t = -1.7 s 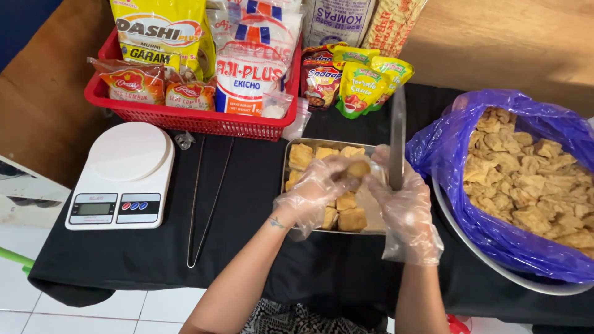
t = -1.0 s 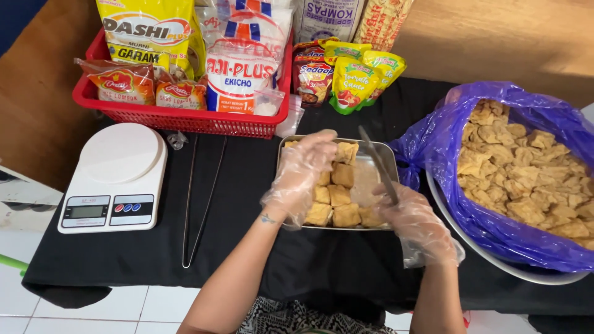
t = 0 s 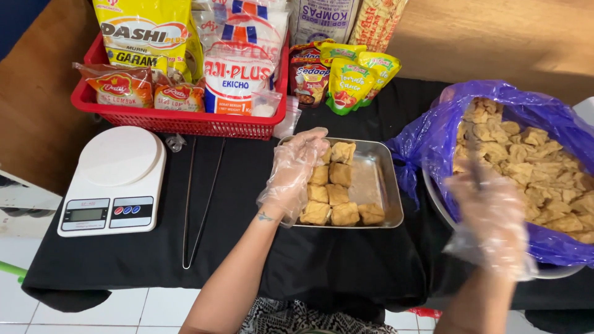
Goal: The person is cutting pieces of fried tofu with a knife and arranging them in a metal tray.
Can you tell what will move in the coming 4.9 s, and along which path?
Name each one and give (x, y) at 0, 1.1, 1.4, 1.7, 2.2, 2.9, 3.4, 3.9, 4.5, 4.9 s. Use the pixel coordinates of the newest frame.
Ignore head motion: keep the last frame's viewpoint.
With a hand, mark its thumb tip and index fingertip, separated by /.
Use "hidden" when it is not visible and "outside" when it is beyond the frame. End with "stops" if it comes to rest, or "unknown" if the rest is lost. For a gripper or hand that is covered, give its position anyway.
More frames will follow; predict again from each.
kitchen knife with black handle: (475, 167) (503, 179) (502, 180) (503, 182) (529, 177) (379, 124) (437, 135) (377, 107) (341, 178) (353, 172)
fried tofu piece: hidden hidden hidden hidden hidden (346, 146) (339, 157) (323, 141) (315, 136) (332, 145)
left hand: (319, 140)/(324, 132) (323, 143)/(327, 136) (323, 143)/(327, 135) (321, 142)/(325, 135) (318, 141)/(323, 134) (310, 154)/(335, 131) (340, 157)/(336, 134) (324, 138)/(312, 118) (315, 132)/(314, 119) (332, 146)/(335, 127)
right hand: (450, 184)/(457, 165) (480, 202)/(525, 205) (486, 200)/(531, 207) (492, 202)/(531, 208) (521, 206)/(529, 213) (347, 151)/(353, 140) (416, 127)/(406, 116) (364, 162)/(386, 135) (340, 232)/(354, 194) (346, 223)/(365, 188)

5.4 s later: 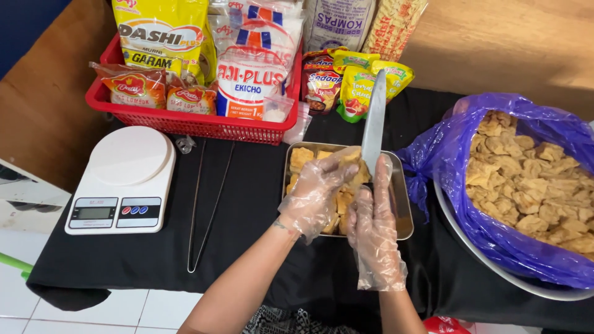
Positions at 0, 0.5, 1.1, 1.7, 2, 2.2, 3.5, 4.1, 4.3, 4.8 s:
kitchen knife with black handle: (373, 144) (348, 182) (345, 174) (362, 174) (366, 170) (367, 170) (357, 165) (349, 170) (350, 168) (395, 144)
fried tofu piece: (354, 167) (350, 164) (346, 163) (359, 160) (344, 158) (344, 159) (373, 192) (375, 202) stops
left hand: (371, 162)/(364, 159) (346, 156)/(350, 148) (333, 150)/(346, 137) (341, 155)/(350, 135) (338, 148)/(349, 134) (335, 147)/(349, 137) (263, 132)/(272, 125) (253, 138)/(258, 128) (254, 139)/(260, 127) (258, 137)/(265, 127)
right hand: (362, 195)/(385, 163) (343, 229)/(362, 193) (344, 221)/(358, 184) (356, 219)/(375, 182) (363, 214)/(383, 180) (360, 220)/(384, 180) (381, 195)/(377, 181) (361, 197)/(368, 181) (367, 196)/(373, 182) (400, 185)/(405, 168)

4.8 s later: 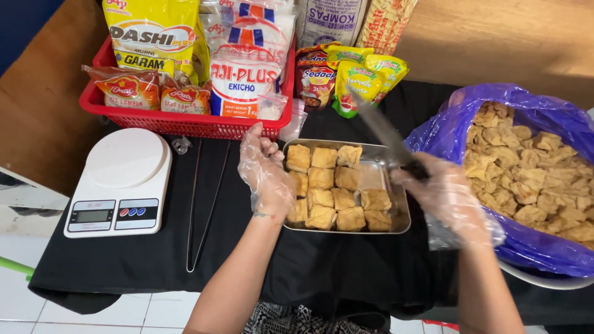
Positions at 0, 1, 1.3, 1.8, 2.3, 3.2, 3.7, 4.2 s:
kitchen knife with black handle: (390, 139) (492, 127) (497, 121) (516, 117) (508, 85) (464, 81) (522, 148) (422, 153)
fried tofu piece: hidden hidden hidden (476, 168) (433, 157) (320, 140) (314, 140) (320, 138)
fried tofu piece: hidden hidden hidden (494, 153) (455, 133) (405, 138) (487, 194) (490, 191)
left hand: (253, 136)/(259, 125) (271, 132)/(279, 149) (273, 132)/(280, 150) (275, 132)/(280, 150) (358, 174)/(341, 125) (309, 133)/(326, 119) (307, 129)/(316, 115) (315, 141)/(317, 120)
right hand: (396, 180)/(401, 162) (467, 163)/(494, 158) (467, 164)/(485, 160) (485, 166)/(497, 154) (451, 149)/(463, 124) (412, 141)/(427, 121) (490, 189)/(514, 187) (438, 212)/(437, 202)

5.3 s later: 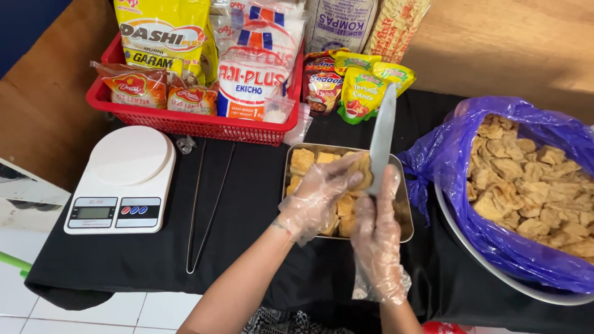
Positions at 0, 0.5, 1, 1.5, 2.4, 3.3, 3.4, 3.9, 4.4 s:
kitchen knife with black handle: (381, 153) (348, 179) (348, 189) (351, 193) (412, 149) (359, 145) (371, 140) (380, 142) (367, 153)
fried tofu piece: (358, 170) (348, 158) (352, 160) (343, 159) (348, 167) (358, 185) (364, 180) (375, 186) (373, 187)
left hand: (361, 175)/(369, 156) (345, 158)/(352, 143) (347, 158)/(352, 138) (325, 154)/(344, 137) (343, 161)/(351, 141) (359, 200)/(367, 157) (357, 193)/(363, 148) (299, 135)/(300, 124) (300, 135)/(302, 125)
right hand: (362, 205)/(390, 173) (343, 224)/(360, 187) (349, 246)/(360, 204) (352, 237)/(364, 200) (368, 193)/(388, 174) (350, 190)/(360, 174) (361, 183)/(367, 166) (377, 176)/(387, 168) (406, 173)/(407, 171)

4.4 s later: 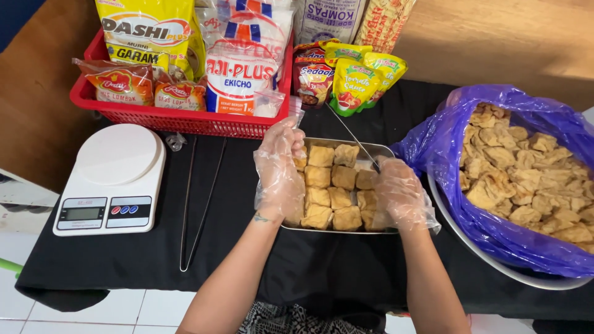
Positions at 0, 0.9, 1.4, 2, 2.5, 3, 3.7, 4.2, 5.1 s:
kitchen knife with black handle: (360, 146) (506, 147) (498, 187) (533, 126) (378, 111) (330, 139) (359, 124) (313, 145) (328, 139)
fried tofu piece: (487, 191) hidden hidden (447, 159) (328, 143) (302, 127) (338, 154) (306, 140) (326, 144)
left hand: (290, 129)/(292, 119) (286, 130)/(292, 122) (286, 130)/(292, 122) (319, 139)/(316, 122) (330, 142)/(326, 126) (307, 121)/(298, 112) (349, 150)/(345, 138) (316, 118)/(317, 122) (324, 118)/(329, 124)
right hand: (400, 164)/(401, 162) (479, 182)/(492, 190) (467, 194)/(499, 179) (448, 166)/(463, 151) (351, 155)/(364, 131) (336, 182)/(343, 148) (358, 166)/(373, 133) (321, 185)/(324, 154) (337, 177)/(348, 140)

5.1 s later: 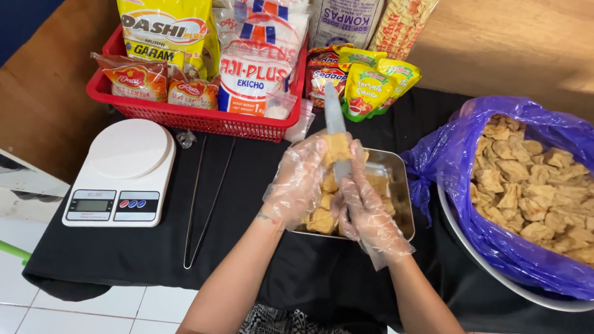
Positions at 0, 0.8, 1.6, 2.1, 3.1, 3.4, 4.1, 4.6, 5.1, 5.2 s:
kitchen knife with black handle: (338, 144) (332, 147) (324, 149) (350, 136) (435, 115) (394, 119) (380, 139) (437, 119) (421, 125) (418, 125)
fried tofu piece: (336, 148) (323, 143) (322, 146) (323, 147) (397, 159) (378, 163) (375, 169) stops
left hand: (335, 123)/(339, 128) (311, 135)/(327, 122) (327, 156)/(328, 120) (331, 155)/(333, 121) (316, 138)/(315, 116) (319, 134)/(316, 118) (306, 129)/(311, 123) (288, 129)/(278, 150) (273, 140)/(281, 145) (272, 137)/(281, 143)
right hand: (345, 182)/(357, 146) (338, 185)/(344, 152) (333, 193)/(336, 157) (351, 178)/(370, 147) (406, 160)/(412, 148) (388, 164)/(386, 153) (383, 165)/(386, 159) (410, 145)/(407, 141) (400, 146)/(393, 149) (397, 148)/(391, 149)

